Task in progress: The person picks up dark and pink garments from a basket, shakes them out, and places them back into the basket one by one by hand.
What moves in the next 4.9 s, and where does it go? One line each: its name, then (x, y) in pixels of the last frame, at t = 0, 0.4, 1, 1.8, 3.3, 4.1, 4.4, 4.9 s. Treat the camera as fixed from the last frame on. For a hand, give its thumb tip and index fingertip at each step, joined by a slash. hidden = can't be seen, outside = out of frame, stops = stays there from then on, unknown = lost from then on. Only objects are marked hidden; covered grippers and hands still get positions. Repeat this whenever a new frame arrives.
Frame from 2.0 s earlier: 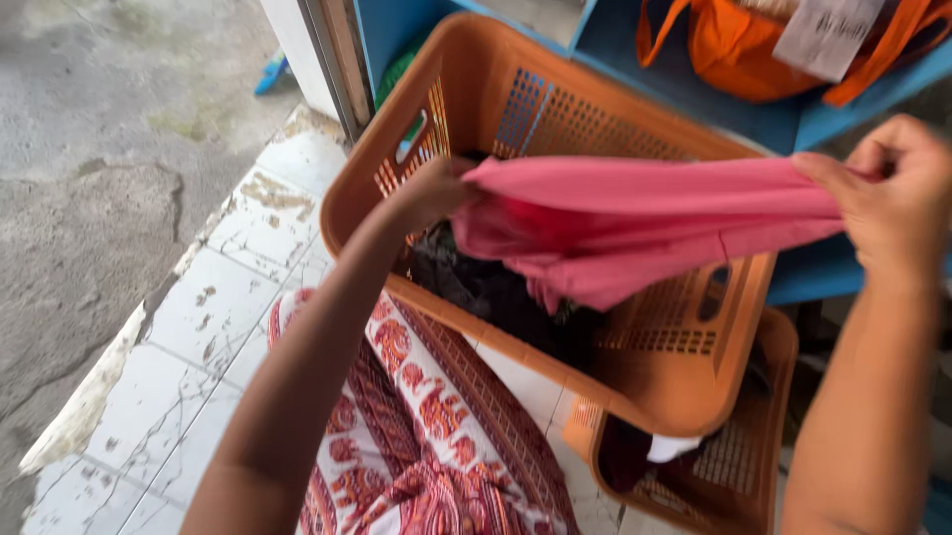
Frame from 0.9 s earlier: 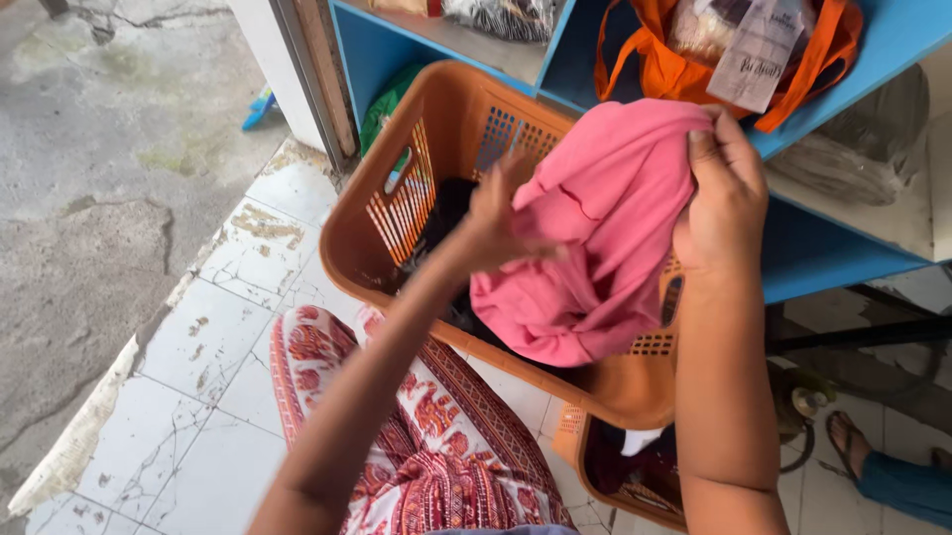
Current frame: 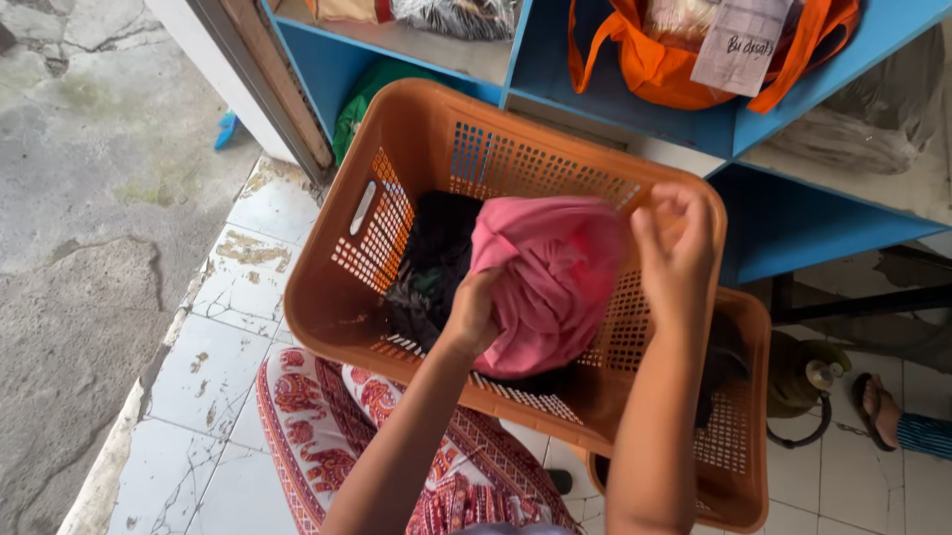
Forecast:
pink printed T-shirt: (546, 279) (511, 281) (502, 284) (511, 284) (518, 281) (500, 280) (484, 296) (522, 284)
left hand: (500, 263)/(514, 261) (515, 251)/(528, 245) (517, 252)/(524, 248) (445, 239)/(448, 223) (468, 210)/(469, 201) (449, 236)/(449, 248) (458, 228)/(471, 252) (495, 280)/(483, 236)
right hand: (635, 215)/(651, 199) (545, 284)/(547, 276) (541, 279)/(551, 287) (647, 267)/(630, 269) (584, 254)/(572, 259) (575, 212)/(572, 202) (519, 255)/(537, 237) (619, 214)/(622, 217)

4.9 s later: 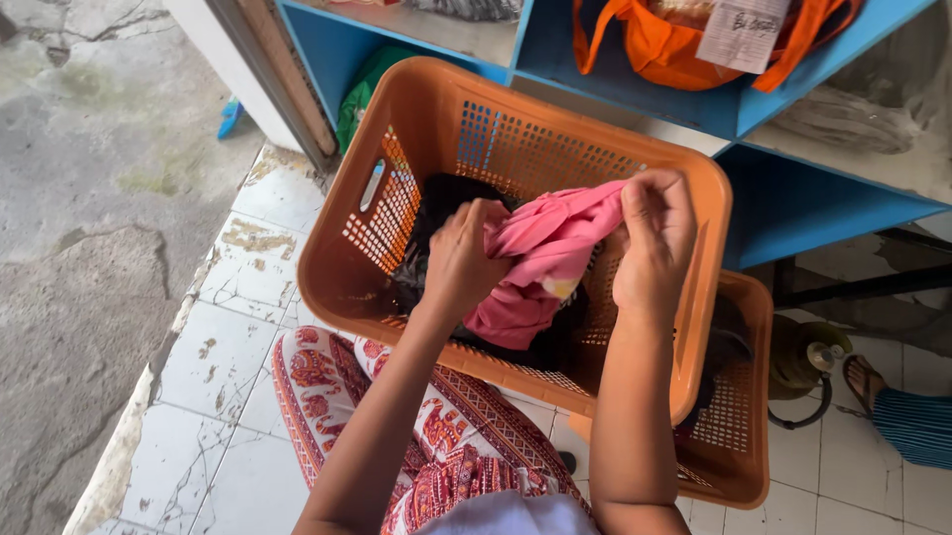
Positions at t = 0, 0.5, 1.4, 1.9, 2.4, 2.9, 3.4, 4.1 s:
pink printed T-shirt: (538, 256) (535, 265) (622, 236) (509, 253) (519, 250) (528, 256) (567, 218) (537, 211)
left hand: (510, 254)/(499, 209) (538, 194)/(516, 153) (533, 207)/(547, 197) (542, 175)/(534, 166) (559, 187)/(550, 162) (571, 246)/(537, 176) (453, 163)/(456, 165) (563, 247)/(562, 218)
right hand: (635, 183)/(639, 186) (544, 255)/(577, 222) (733, 182)/(762, 165) (584, 248)/(587, 249) (538, 251)/(546, 228) (627, 178)/(611, 195) (720, 140)/(696, 158) (582, 177)/(590, 134)

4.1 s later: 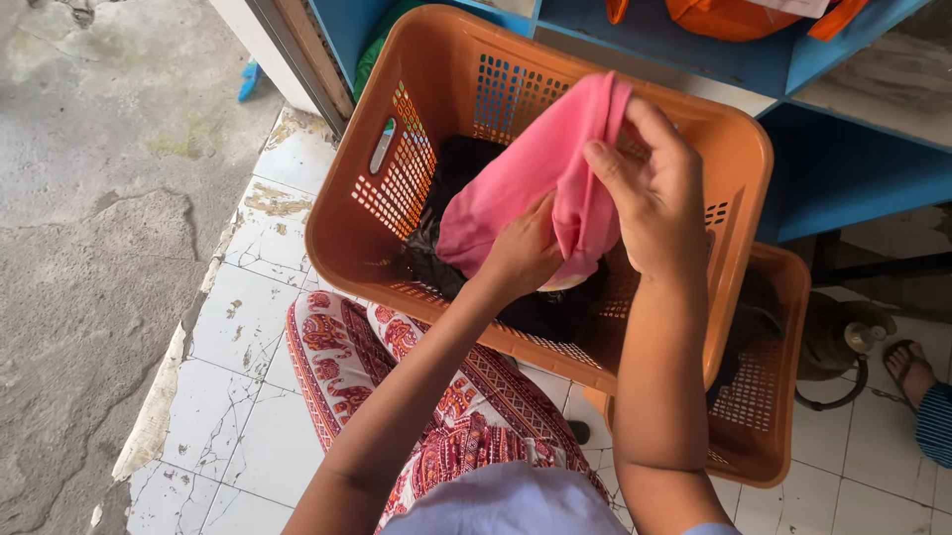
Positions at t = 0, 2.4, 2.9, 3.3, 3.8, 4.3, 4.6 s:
pink printed T-shirt: (543, 186) (577, 134) (540, 246) (562, 261) (557, 248) (573, 226) (580, 238)
right hand: (588, 148)/(598, 100) (795, 195)/(786, 159) (656, 290)/(637, 262) (671, 313)/(680, 304) (607, 275)/(635, 202) (646, 182)/(632, 171) (662, 193)/(678, 156)

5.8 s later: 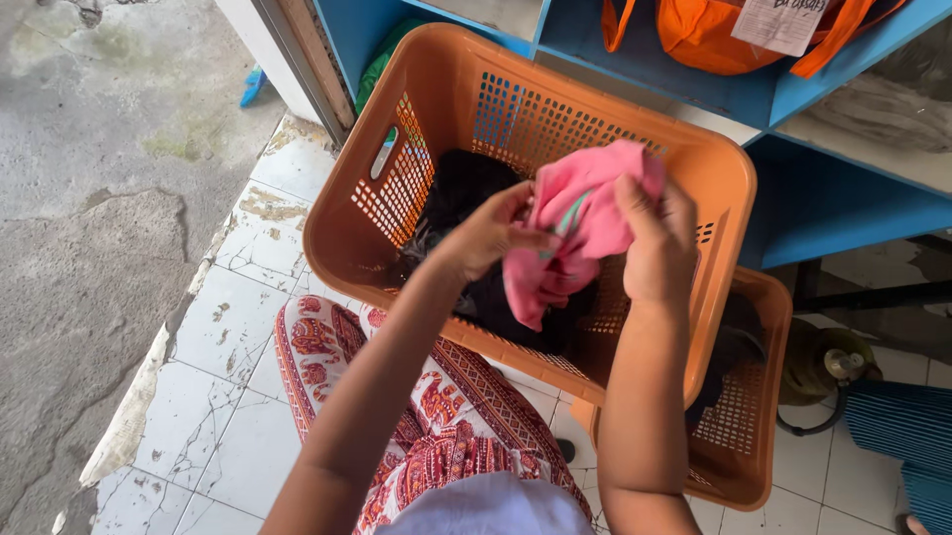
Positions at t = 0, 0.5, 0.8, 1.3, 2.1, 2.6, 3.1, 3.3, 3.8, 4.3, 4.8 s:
pink printed T-shirt: (573, 223) (657, 214) (669, 239) (551, 244) (572, 216) (551, 189) (540, 191) (564, 204) (575, 214) (494, 213) (550, 234)
left hand: (552, 242)/(556, 200) (527, 239)/(517, 203) (504, 243)/(523, 242) (528, 222)/(545, 173) (513, 159)/(546, 149) (510, 128)/(524, 113) (492, 119)/(508, 110) (513, 219)/(457, 156) (514, 186)/(535, 177) (480, 146)/(512, 147) (480, 200)/(484, 188)
right hand: (620, 182)/(611, 162) (767, 191)/(779, 163) (823, 190)/(820, 188) (593, 229)/(593, 215) (656, 149)/(693, 132) (632, 163)/(633, 181) (578, 170)/(568, 145) (643, 141)/(660, 102) (665, 162)/(686, 137) (538, 277)/(544, 246) (720, 173)/(697, 174)

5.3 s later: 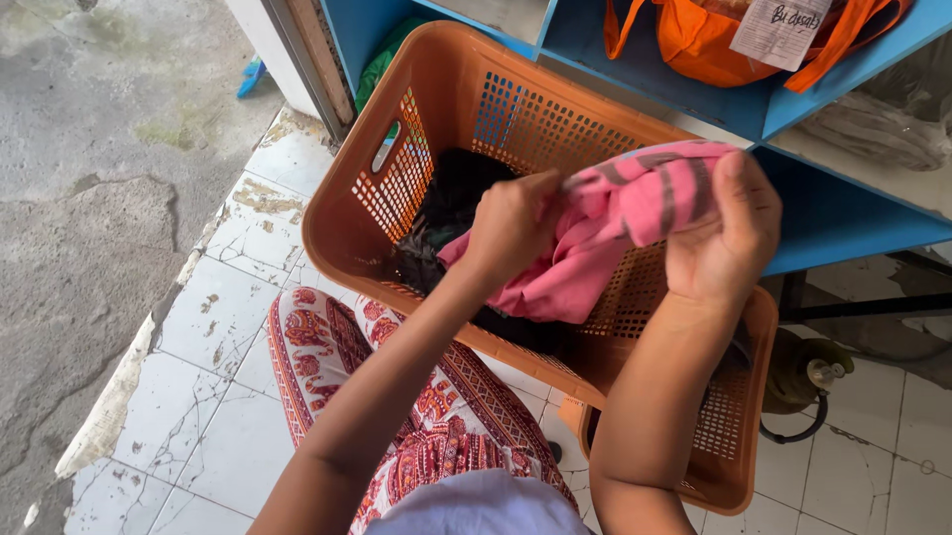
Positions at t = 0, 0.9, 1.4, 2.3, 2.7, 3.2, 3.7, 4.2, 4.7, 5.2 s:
pink printed T-shirt: (602, 230) (620, 235) (518, 200) (473, 183) (489, 253) (471, 169) (538, 189) (632, 104) (693, 207) (774, 325)
left hand: (565, 206)/(557, 190) (434, 156)/(440, 150) (506, 112)/(533, 110) (434, 67)/(450, 69) (529, 154)/(540, 107) (314, 62)/(325, 46) (429, 89)/(444, 97) (580, 179)/(515, 32) (563, 181)/(577, 150) (653, 334)/(688, 284)
right hand: (742, 159)/(710, 162) outside/(911, 268) (554, 230)/(556, 208) (573, 164)/(565, 159) (551, 145)/(571, 132) (739, 170)/(745, 181) (802, 122)/(818, 119) (696, 94)/(694, 89) (720, 251)/(744, 224) (705, 332)/(721, 327)

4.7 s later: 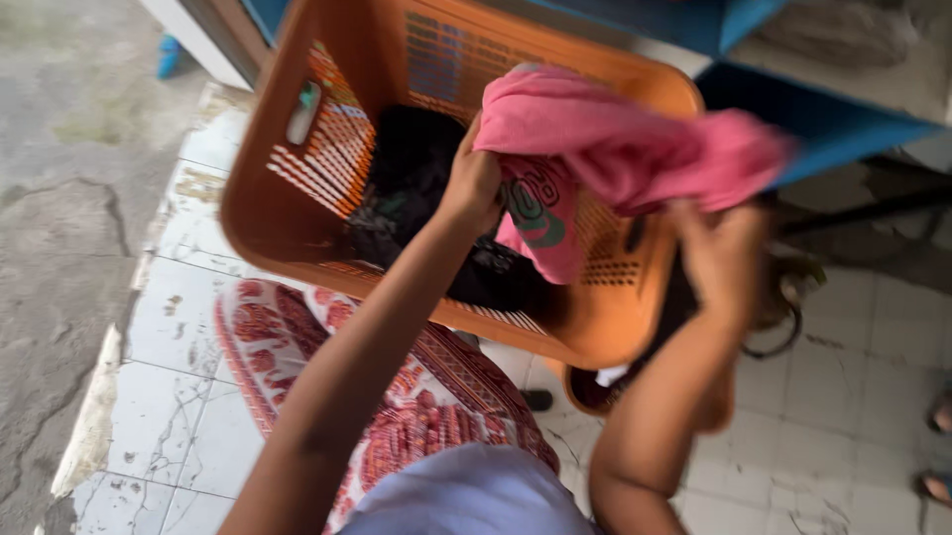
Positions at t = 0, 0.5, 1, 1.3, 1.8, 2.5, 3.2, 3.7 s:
pink printed T-shirt: (602, 156) (717, 269) (624, 313) stops
black garment with white print: (503, 282) (503, 282) (503, 282) (503, 282) (470, 255) (473, 218) (474, 238) (471, 256)
left hand: (498, 137)/(510, 101) (604, 291)/(634, 234) (559, 248)/(546, 196) (458, 210)/(447, 179) (428, 221)/(416, 177) (474, 189)/(461, 156) (464, 218)/(468, 185) (443, 176)/(430, 118)
right hand: (664, 195)/(687, 162) (664, 278)/(680, 269) (708, 328)/(757, 313) (538, 230)/(541, 201) (460, 243)/(471, 218) (515, 169)/(517, 158) (483, 215)/(487, 202) (488, 166)/(501, 129)

